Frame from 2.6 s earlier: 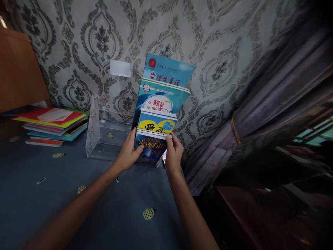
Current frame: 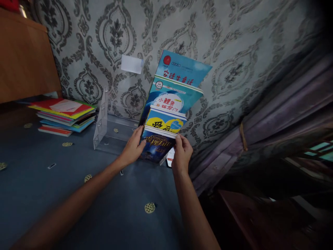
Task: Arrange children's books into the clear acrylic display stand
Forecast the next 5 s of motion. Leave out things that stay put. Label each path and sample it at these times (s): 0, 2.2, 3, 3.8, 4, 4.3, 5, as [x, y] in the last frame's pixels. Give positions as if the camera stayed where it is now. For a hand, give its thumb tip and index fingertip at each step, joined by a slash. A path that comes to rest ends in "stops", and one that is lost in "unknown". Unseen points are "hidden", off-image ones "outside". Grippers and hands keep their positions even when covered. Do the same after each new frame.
red children's picture puzzle book: [63, 106] [63, 106] [62, 105] [63, 107] [57, 112] [40, 141] [90, 188]
left hand: [144, 140]/[146, 124] [125, 181]/[124, 188] [68, 111]/[69, 107] [66, 120]/[72, 114] [57, 125]/[67, 120] [41, 160]/[54, 154] [103, 227]/[113, 209]
right hand: [177, 135]/[174, 133] [110, 191]/[113, 197] [104, 204]/[111, 215] [109, 199]/[115, 212] [108, 200]/[114, 213] [107, 201]/[114, 214] [122, 186]/[128, 204]

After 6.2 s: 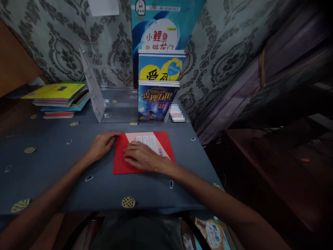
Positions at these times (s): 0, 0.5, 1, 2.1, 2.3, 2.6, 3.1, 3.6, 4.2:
red children's picture puzzle book: [144, 152] [143, 151] [145, 152] [154, 148] [160, 150] [152, 156] [160, 161] [152, 159] [152, 160]
left hand: [115, 138]/[121, 135] [113, 135]/[119, 131] [116, 137]/[120, 134] [142, 162]/[144, 162] [147, 153]/[141, 158] [137, 136]/[134, 139] [135, 150]/[126, 157] [133, 140]/[134, 139] [132, 139]/[134, 138]
right hand: [125, 159]/[124, 159] [117, 152]/[113, 150] [144, 143]/[139, 137] [162, 130]/[156, 132] [168, 125]/[159, 135] [172, 122]/[165, 124] [161, 131]/[161, 130] [162, 131]/[161, 127] [143, 141]/[140, 132]

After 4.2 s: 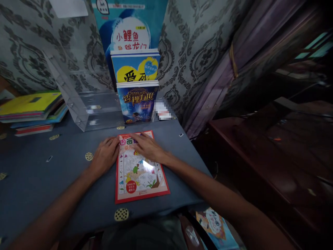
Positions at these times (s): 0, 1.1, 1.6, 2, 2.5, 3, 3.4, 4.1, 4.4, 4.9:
red children's picture puzzle book: [139, 165] [140, 159] [139, 153] [138, 152] [139, 152] [138, 153] [137, 153] [113, 159] [116, 159] [120, 159]
left hand: [119, 145]/[121, 144] [158, 190]/[162, 171] [153, 164]/[155, 156] [143, 145]/[145, 139] [142, 145]/[145, 140] [142, 145]/[145, 140] [141, 145]/[143, 139] [144, 151]/[141, 146] [146, 148]/[141, 147] [146, 147]/[142, 147]
right hand: [131, 145]/[127, 136] [151, 134]/[145, 132] [149, 134]/[143, 131] [158, 147]/[149, 145] [162, 182]/[152, 179] [139, 204]/[130, 185] [154, 187]/[149, 173] [139, 165]/[140, 173] [157, 123]/[154, 128] [157, 129]/[154, 133]

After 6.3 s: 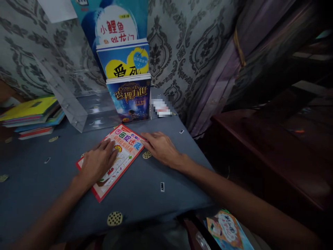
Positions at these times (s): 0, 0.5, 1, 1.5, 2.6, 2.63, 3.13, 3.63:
red children's picture puzzle book: [112, 160] [118, 161] [117, 155] [118, 155] [116, 157] [116, 158] [115, 158] [121, 153]
left hand: [115, 149]/[115, 145] [118, 160]/[115, 153] [131, 181]/[130, 166] [130, 187]/[133, 177] [128, 186]/[134, 177] [128, 186]/[134, 177] [128, 184]/[136, 177] [121, 152]/[125, 146]
right hand: [141, 141]/[139, 137] [138, 141]/[137, 134] [134, 134]/[135, 131] [135, 144]/[132, 140] [138, 196]/[138, 196] [138, 196]/[139, 197] [137, 183]/[137, 183] [136, 150]/[137, 148]

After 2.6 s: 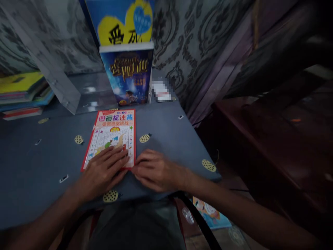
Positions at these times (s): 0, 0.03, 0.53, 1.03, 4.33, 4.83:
red children's picture puzzle book: [111, 139] [111, 139] [111, 140] [116, 135] [95, 112] [91, 121]
left hand: [124, 167]/[130, 159] [124, 167]/[130, 159] [124, 165]/[132, 159] [117, 134]/[121, 129] unknown
right hand: [134, 175]/[134, 176] [134, 176]/[134, 176] [133, 164]/[133, 164] [132, 133]/[134, 131] [125, 130]/[113, 125] [128, 141]/[118, 136]

